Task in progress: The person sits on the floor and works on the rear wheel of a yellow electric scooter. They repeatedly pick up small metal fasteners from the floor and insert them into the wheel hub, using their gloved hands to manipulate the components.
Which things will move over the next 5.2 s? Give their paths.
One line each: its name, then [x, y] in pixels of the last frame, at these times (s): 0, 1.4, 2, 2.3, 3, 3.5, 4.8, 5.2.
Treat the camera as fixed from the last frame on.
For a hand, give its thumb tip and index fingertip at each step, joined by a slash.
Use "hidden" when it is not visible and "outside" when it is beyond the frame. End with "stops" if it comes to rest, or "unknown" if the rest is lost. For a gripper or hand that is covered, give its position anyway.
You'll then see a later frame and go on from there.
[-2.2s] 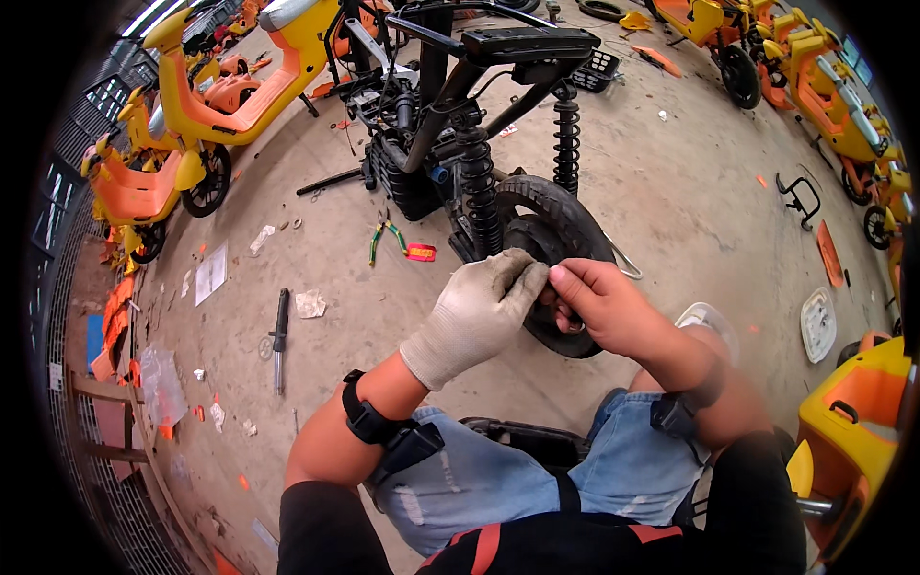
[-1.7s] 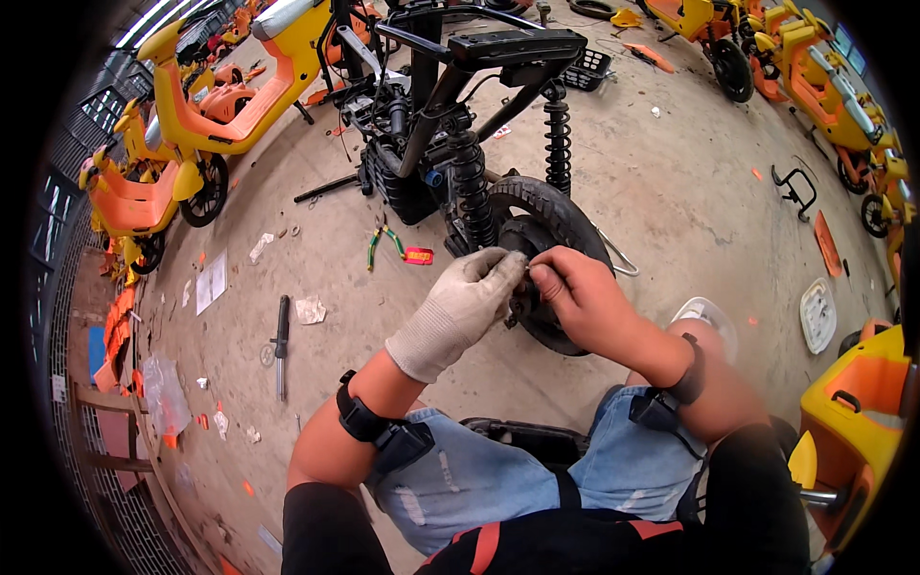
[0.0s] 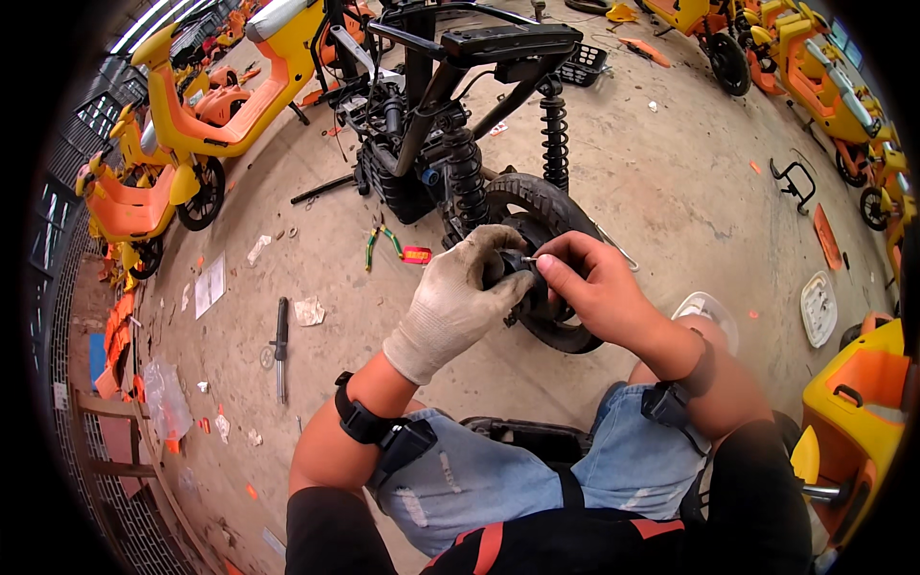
left hand: [523, 278]/[515, 254] [530, 284]/[526, 254] [534, 279]/[531, 273] [525, 270]/[529, 298] [527, 280]/[527, 266] [528, 280]/[528, 269] [529, 271]/[525, 276] [522, 259]/[527, 287]
right hand: [540, 264]/[536, 266] [544, 251]/[560, 290] [539, 253]/[546, 295] [536, 274]/[547, 294] [547, 256]/[545, 297] [542, 261]/[541, 294] [540, 268]/[544, 296] [531, 281]/[540, 271]

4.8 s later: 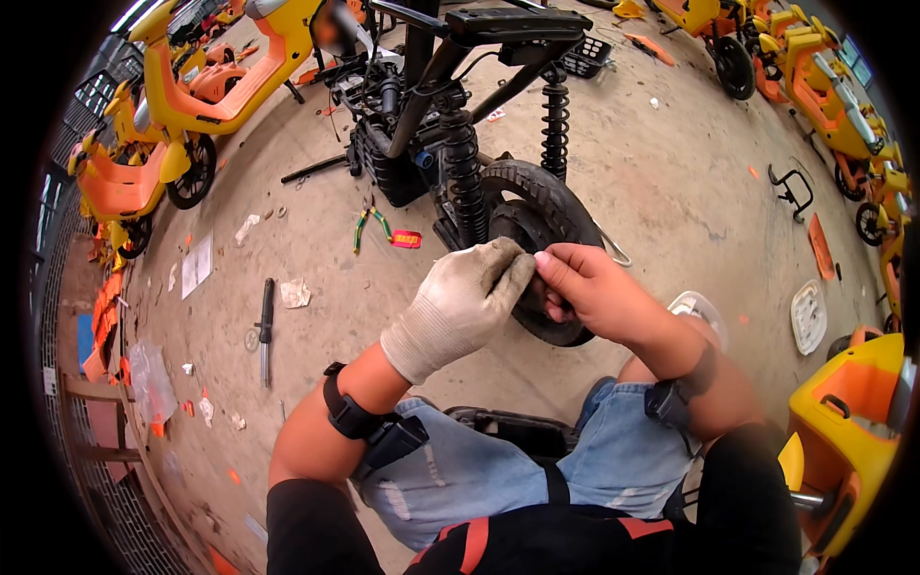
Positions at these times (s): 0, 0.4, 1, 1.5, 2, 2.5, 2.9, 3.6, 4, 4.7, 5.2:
left hand: [525, 261]/[520, 266] [518, 249]/[521, 277] [519, 259]/[519, 259] [523, 253]/[523, 264] [518, 244]/[519, 265] [531, 262]/[528, 260] [523, 259]/[520, 258] [524, 249]/[518, 285] [530, 244]/[527, 256] [526, 248]/[523, 254] [534, 261]/[528, 264]
right hand: [536, 258]/[539, 287] [527, 272]/[536, 262] [541, 240]/[537, 280] [536, 254]/[532, 283] [529, 271]/[533, 261] [548, 234]/[539, 276] [531, 244]/[531, 282] [533, 273]/[541, 271] [533, 268]/[538, 264] [535, 258]/[541, 269] [540, 243]/[539, 280]

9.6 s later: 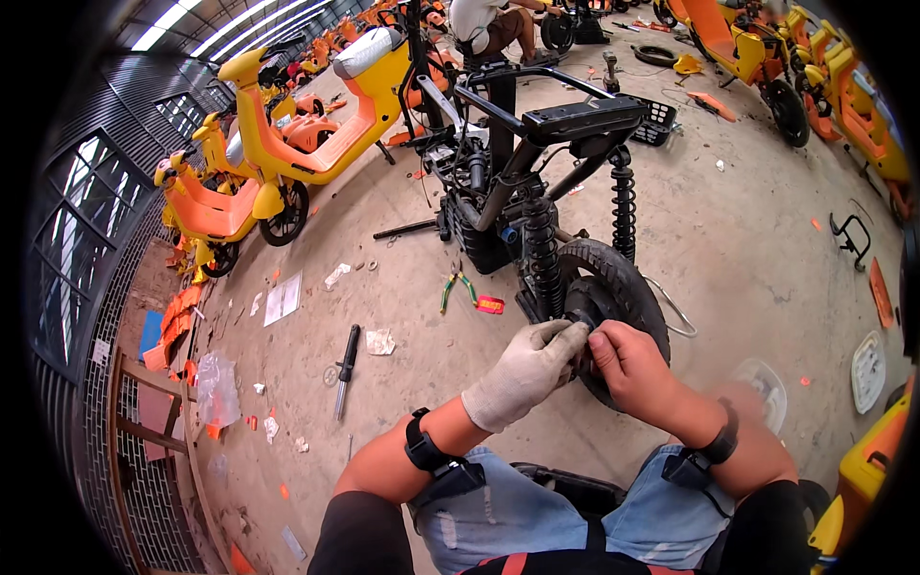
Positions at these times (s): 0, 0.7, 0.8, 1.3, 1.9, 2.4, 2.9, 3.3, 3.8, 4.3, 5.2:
right hand: [589, 339]/[594, 352] [594, 329]/[595, 354] [595, 324]/[593, 354] [597, 322]/[593, 353] [596, 323]/[587, 355] [596, 321]/[589, 350] [595, 322]/[590, 350] [598, 320]/[595, 352] [600, 317]/[598, 353] [597, 324]/[592, 355] [595, 334]/[600, 332]

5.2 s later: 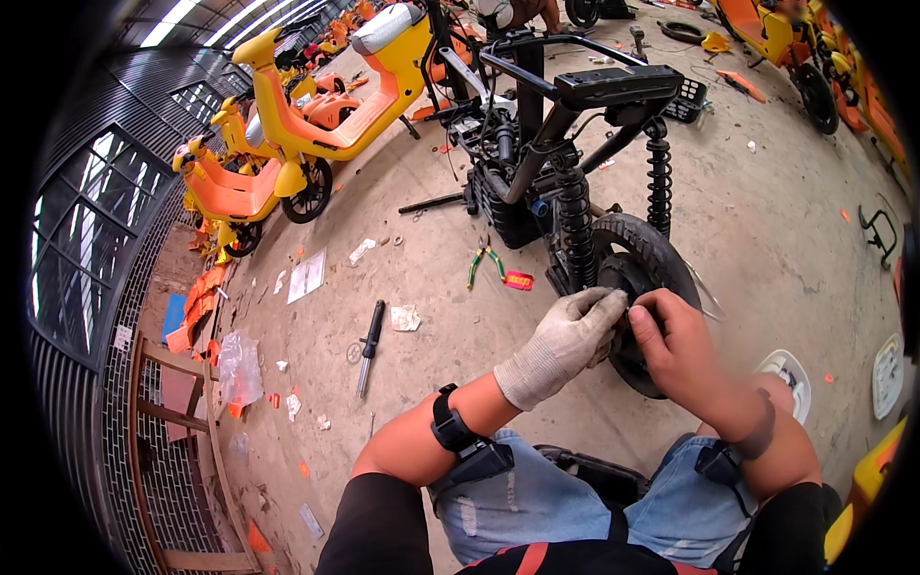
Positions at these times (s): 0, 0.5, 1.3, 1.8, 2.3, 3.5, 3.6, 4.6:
left hand: [622, 290]/[625, 309] [624, 294]/[624, 300] [634, 308]/[629, 300] [632, 315]/[629, 302] stops
right hand: [634, 314]/[638, 312] [634, 312]/[639, 303] [640, 299]/[644, 312] [642, 295]/[643, 319] [637, 303]/[637, 324] stops

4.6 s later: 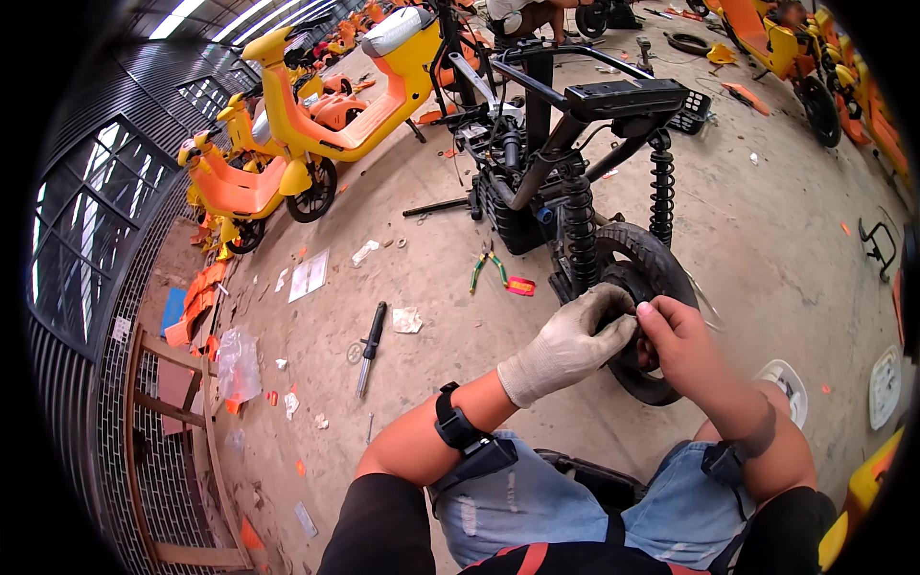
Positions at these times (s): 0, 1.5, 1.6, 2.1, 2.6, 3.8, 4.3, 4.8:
left hand: [632, 323]/[631, 308] [632, 312]/[631, 314] [632, 313]/[631, 315] [635, 316]/[635, 322] [636, 317]/[634, 321] [636, 319]/[634, 327] [603, 308]/[612, 303] [612, 325]/[616, 301]

